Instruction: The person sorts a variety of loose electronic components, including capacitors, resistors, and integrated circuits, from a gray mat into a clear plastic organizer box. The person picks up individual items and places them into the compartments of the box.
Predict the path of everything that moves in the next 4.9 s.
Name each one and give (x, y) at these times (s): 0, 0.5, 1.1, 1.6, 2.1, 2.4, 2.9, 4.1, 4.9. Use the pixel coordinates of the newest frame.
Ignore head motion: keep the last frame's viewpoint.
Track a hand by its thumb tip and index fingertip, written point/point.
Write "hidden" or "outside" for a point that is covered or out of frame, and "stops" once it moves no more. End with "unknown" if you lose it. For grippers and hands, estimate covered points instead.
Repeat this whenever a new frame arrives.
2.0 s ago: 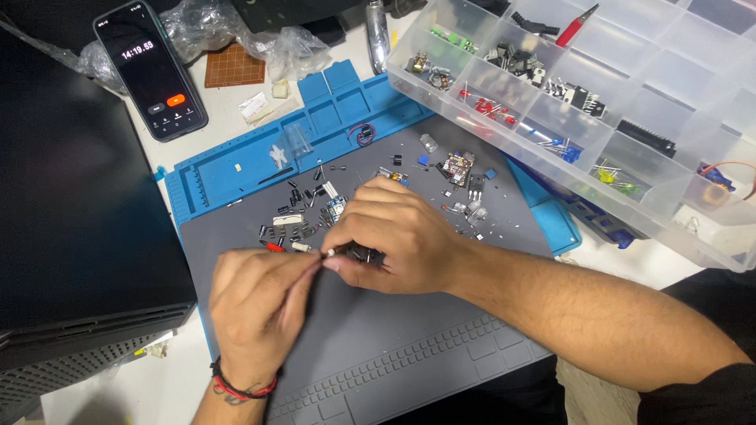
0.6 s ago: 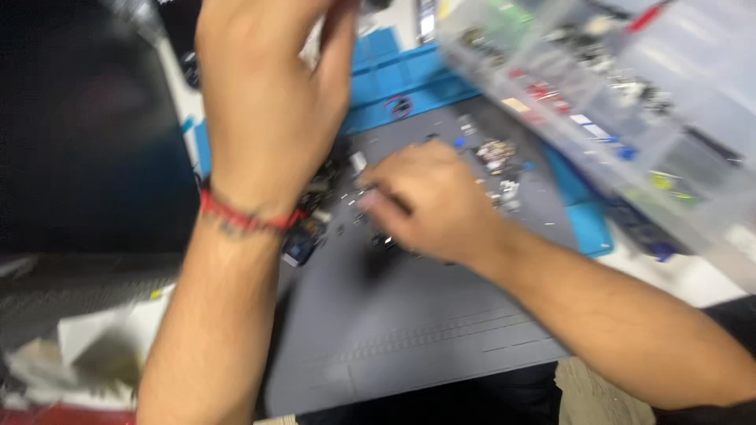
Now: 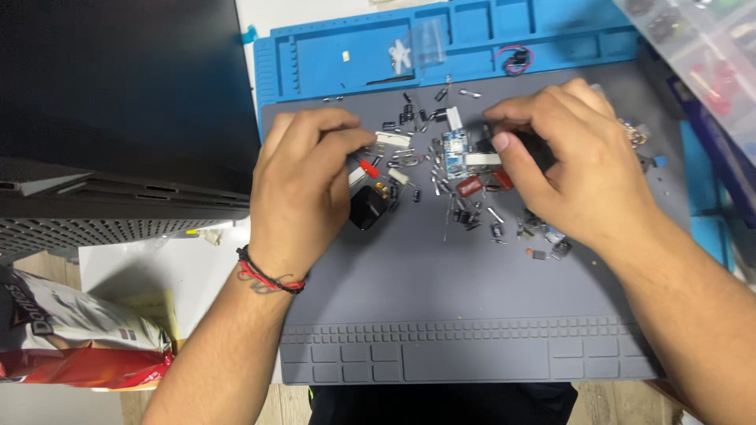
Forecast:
left hand: (321, 152)/(369, 135) (383, 220)/(348, 202) (314, 192)/(328, 175) (323, 177)/(345, 140) (320, 171)/(338, 153) (327, 160)/(324, 164) (344, 162)/(324, 170) (419, 196)/(412, 155) (402, 182)/(396, 157)
right hand: (505, 134)/(497, 122) (483, 155)/(480, 135) (482, 157)/(477, 138) (482, 160)/(477, 140) (482, 161)/(477, 139) (482, 162)/(474, 140) (479, 167)/(474, 143) (441, 168)/(441, 100) (470, 96)/(442, 87)

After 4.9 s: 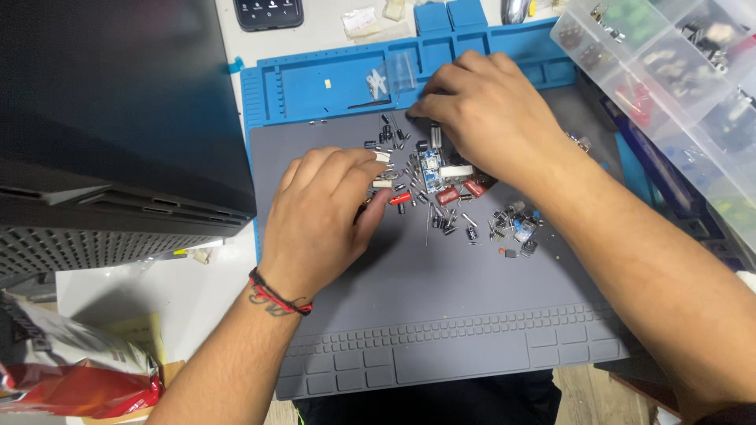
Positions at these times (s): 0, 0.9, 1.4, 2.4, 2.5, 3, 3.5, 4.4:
black square module: hidden (358, 206) (359, 205) (360, 210) (364, 212) (375, 221) (381, 224) (383, 230)
clear plastic connector: hidden hidden hidden hidden hidden (584, 203) (555, 201) hidden
left hand: (387, 191)/(381, 169) (383, 188)/(380, 163) (391, 192)/(385, 168) (395, 198)/(390, 175) (399, 198)/(394, 177) (411, 206)/(410, 188) (414, 211)/(415, 196) (416, 217)/(415, 204)
right hand: (442, 117)/(416, 109) (667, 201)/(670, 205) outside outside outside (586, 223)/(597, 190) (566, 223)/(575, 202) (553, 221)/(510, 197)

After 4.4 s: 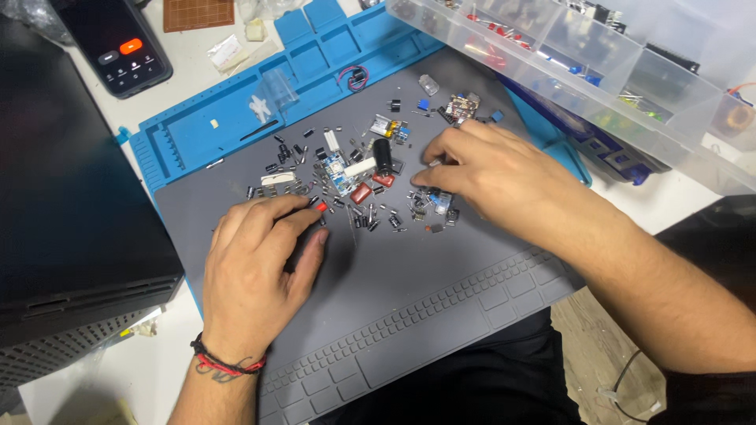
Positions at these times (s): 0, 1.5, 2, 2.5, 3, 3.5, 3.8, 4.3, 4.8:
left hand: (321, 229)/(315, 217) (324, 233)/(318, 219) (325, 234)/(320, 219) (323, 233)/(316, 219) (319, 233)/(315, 219) (317, 231)/(313, 219) (315, 231)/(312, 220) (304, 226)/(303, 218) (296, 223)/(295, 218)
right hand: (466, 185)/(417, 177) (446, 166)/(450, 153) (492, 175)/(479, 154) (425, 165)/(426, 156) (417, 162)/(413, 159) (414, 154)/(405, 152) (429, 151)/(402, 152) (418, 149)/(405, 148) (414, 157)/(407, 150)

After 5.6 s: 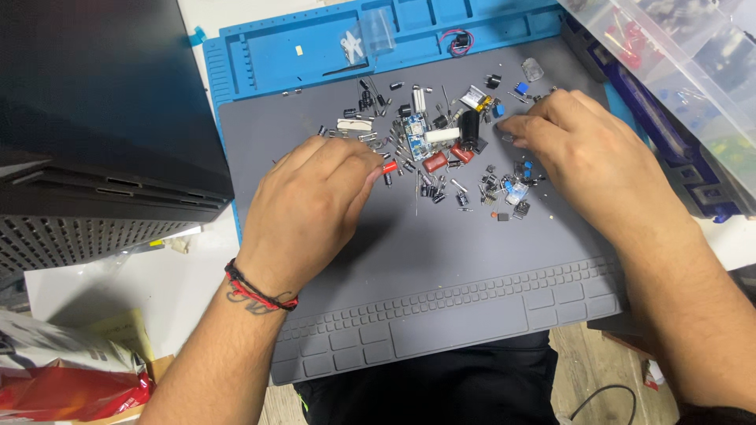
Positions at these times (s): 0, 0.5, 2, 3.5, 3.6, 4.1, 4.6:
clear plastic cap: (532, 68) (532, 68) (532, 68) (532, 68) (532, 68) (519, 66) (505, 63)
clear plastic connector: hidden hidden (511, 200) (402, 220) stops
left hand: (374, 171)/(372, 167) (362, 166)/(362, 158) (367, 220)/(345, 220) (358, 206)/(348, 186) (359, 206)/(345, 190) (354, 203)/(344, 189) (341, 195)/(329, 189)
right hand: (533, 151)/(510, 123) (511, 135)/(511, 121) (522, 207)/(515, 198) (402, 359)/(419, 311) (402, 359)/(417, 311) (537, 93)/(518, 38) (533, 78)/(501, 48)

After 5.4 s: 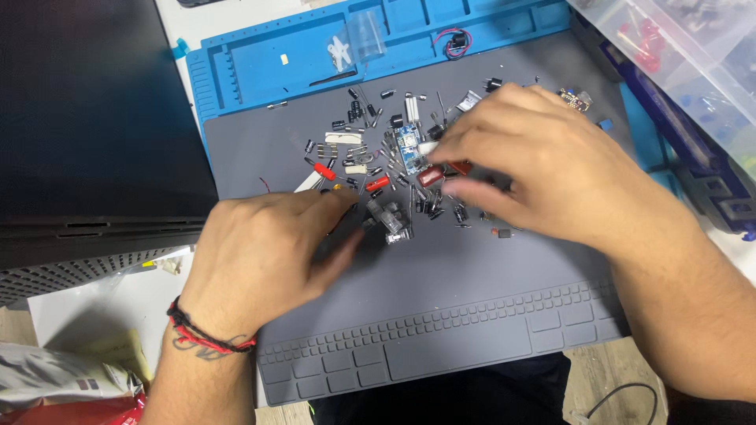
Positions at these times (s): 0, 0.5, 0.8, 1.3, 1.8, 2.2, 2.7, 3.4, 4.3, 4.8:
large black capacitor: hidden hidden (469, 138) (482, 127) (485, 135) stops
brown circuit board: (574, 102) (574, 102) (574, 102) (574, 102) (574, 102) (574, 102) (574, 102) (545, 114) (516, 131) (516, 131)
left hand: (356, 232)/(348, 198) (410, 252)/(394, 231) (411, 252)/(397, 231) (409, 247)/(395, 233) (407, 244)/(397, 230) (408, 249)/(394, 232) (407, 251)/(393, 236) (408, 252)/(394, 238) (406, 251)/(394, 237) (410, 254)/(398, 241)
right hand: (445, 190)/(437, 160) (447, 208)/(446, 197) (482, 161)/(478, 118) (522, 137)/(479, 129) (490, 323)/(494, 251) (482, 317)/(492, 218) (538, 251)/(624, 162) (497, 208)/(562, 99) (529, 277)/(593, 162) (453, 299)/(519, 192)

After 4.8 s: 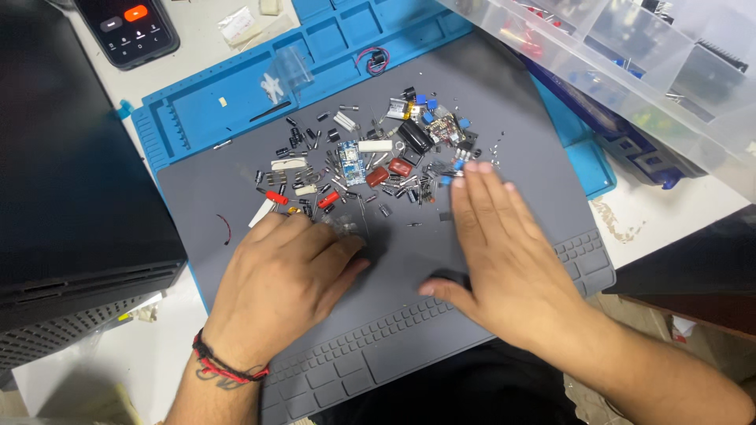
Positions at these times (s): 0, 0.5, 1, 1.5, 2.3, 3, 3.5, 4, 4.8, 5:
small clear plastic piece: hidden hidden hidden hidden hidden hidden (444, 106) (453, 99) (379, 213) (362, 239)
left hand: (365, 257)/(353, 248) (366, 259)/(356, 247) (366, 258)/(354, 249) (367, 259)/(355, 250) (364, 258)/(352, 247) (351, 251)/(337, 249) (357, 252)/(345, 239) (389, 278)/(359, 231) (358, 242)/(344, 205) (347, 234)/(346, 205)
right hand: (419, 293)/(456, 182) (401, 328)/(391, 223) (424, 332)/(425, 225) (411, 313)/(407, 207) (449, 247)/(488, 143) (452, 112)/(450, 100) (462, 113)/(448, 103) (463, 104)/(458, 92) (431, 193)/(393, 202) (402, 235)/(375, 237)

